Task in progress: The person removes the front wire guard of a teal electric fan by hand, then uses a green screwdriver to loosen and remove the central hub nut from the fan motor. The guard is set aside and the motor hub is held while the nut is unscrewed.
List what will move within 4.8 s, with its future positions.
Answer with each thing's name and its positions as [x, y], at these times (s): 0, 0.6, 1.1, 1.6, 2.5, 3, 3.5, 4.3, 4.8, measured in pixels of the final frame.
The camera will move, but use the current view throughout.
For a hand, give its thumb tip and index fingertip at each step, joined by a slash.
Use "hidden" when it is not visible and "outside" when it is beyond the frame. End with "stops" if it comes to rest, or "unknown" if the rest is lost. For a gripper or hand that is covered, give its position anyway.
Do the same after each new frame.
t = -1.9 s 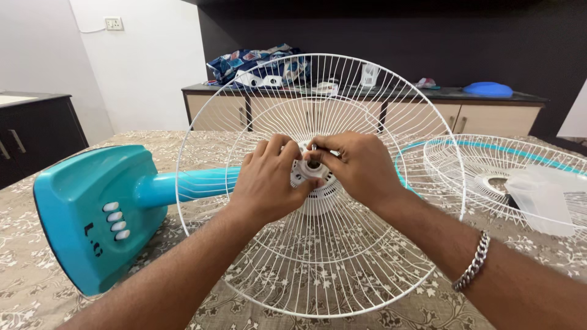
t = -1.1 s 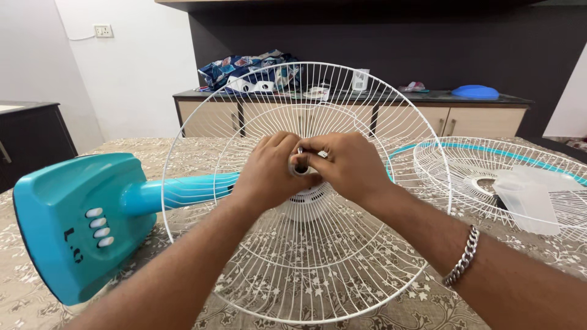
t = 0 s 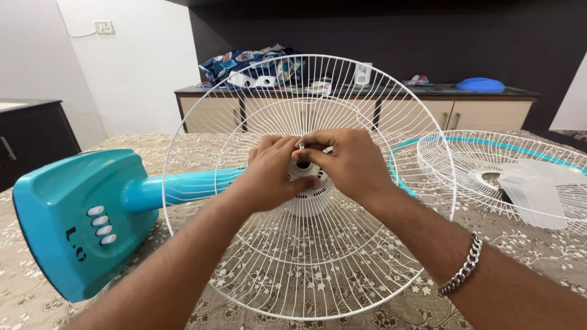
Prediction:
left hand: [324, 187]/[310, 148] [324, 189]/[302, 159] [327, 181]/[297, 152] [311, 185]/[306, 155] [320, 179]/[296, 154] [307, 188]/[305, 142] [322, 175]/[295, 146] [313, 181]/[298, 148] [322, 179]/[285, 159]

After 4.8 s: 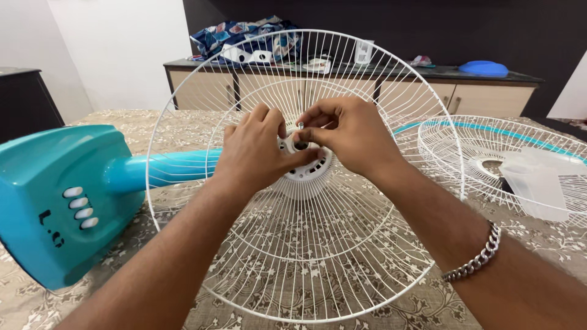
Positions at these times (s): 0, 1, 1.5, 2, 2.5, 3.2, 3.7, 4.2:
left hand: [320, 162]/[279, 140] [316, 179]/[310, 140] [320, 162]/[299, 127] [314, 173]/[300, 134] [310, 171]/[309, 128] [309, 167]/[308, 114] [309, 176]/[303, 118] [325, 171]/[287, 139]

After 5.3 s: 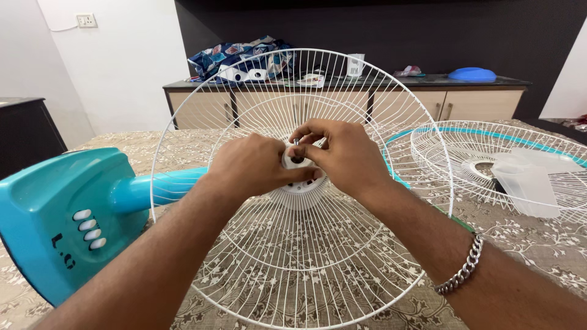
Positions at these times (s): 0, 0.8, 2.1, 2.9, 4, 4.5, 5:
white plastic hub nut: [296, 160] [296, 161] [298, 163] [298, 163] [474, 111] hidden hidden
left hand: [316, 181]/[275, 179] [301, 181]/[276, 152] [302, 189]/[275, 106] [298, 193]/[298, 128] [301, 151]/[294, 147] [296, 151]/[289, 151] [235, 117]/[234, 101]
right hand: [299, 149]/[296, 144] [301, 148]/[296, 141] [300, 147]/[297, 141] [295, 148]/[307, 146] [472, 117]/[495, 106] [459, 149]/[440, 163] [425, 150]/[402, 167]

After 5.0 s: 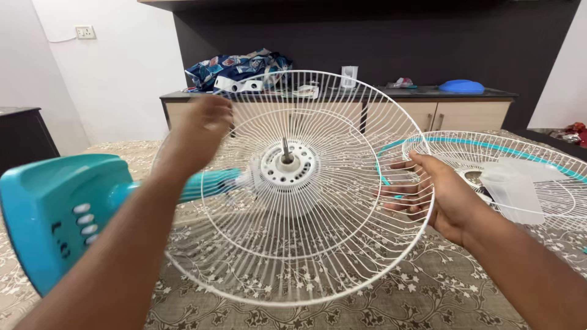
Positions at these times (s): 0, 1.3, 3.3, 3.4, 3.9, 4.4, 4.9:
white wire fan guard: [289, 174] [280, 162] [478, 154] stops
green screwdriver: [445, 222] [445, 222] [445, 222] [445, 222] [432, 217] [358, 159] [356, 128]
teal fan body with white motor: [133, 198] [142, 189] [138, 192] [136, 193] [134, 196] [131, 194] [134, 199]
left hand: [230, 120]/[228, 105] [272, 199]/[268, 153] [280, 206]/[265, 147] [279, 207]/[267, 148] [292, 203]/[296, 150] [309, 201]/[282, 148] [310, 210]/[282, 136]
right hand: [414, 152]/[393, 169] [420, 159]/[394, 170] [540, 164]/[556, 173] [505, 173]/[519, 179] [430, 221]/[442, 221] [368, 164]/[360, 169] [352, 131]/[348, 132]

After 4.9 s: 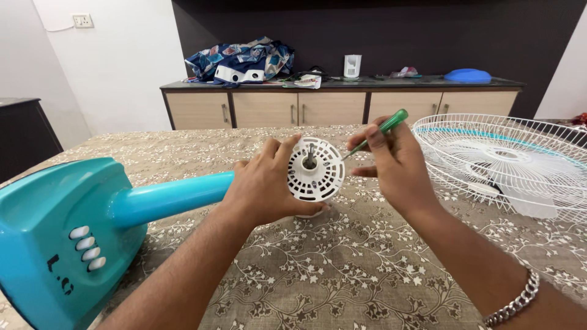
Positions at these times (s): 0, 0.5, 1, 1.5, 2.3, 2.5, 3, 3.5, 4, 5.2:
green screwdriver: [378, 131] [362, 141] [348, 140] [340, 142] [342, 145] [344, 147] [336, 144] [335, 145] [342, 146] [357, 127]
right hand: [371, 132]/[365, 133] [350, 142]/[347, 146] [336, 149]/[340, 128] [330, 141]/[325, 118] [341, 148]/[334, 124] [335, 154]/[332, 130] [329, 150]/[324, 128] [332, 141]/[330, 127] [328, 145]/[329, 121] [338, 138]/[340, 132]

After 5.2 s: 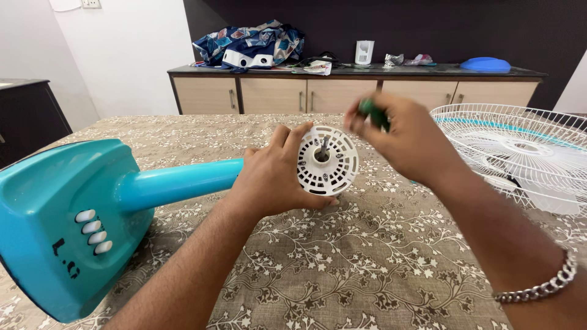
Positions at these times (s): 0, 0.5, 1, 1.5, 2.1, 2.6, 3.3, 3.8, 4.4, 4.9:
green screwdriver: [372, 114] [356, 145] [365, 130] [439, 169] [442, 178] [380, 119] [352, 146] [337, 147] [336, 139] [332, 142]
small metal screw: [339, 156] [339, 160] [346, 138] hidden hidden hidden hidden hidden hidden hidden
right hand: [351, 126]/[354, 120] [337, 159]/[351, 158] [348, 136]/[356, 142] [424, 170]/[435, 171] [424, 184]/[431, 183] [393, 105]/[376, 114] [353, 142]/[349, 140] [331, 154]/[321, 127] [331, 143]/[325, 111] [330, 148]/[325, 119]

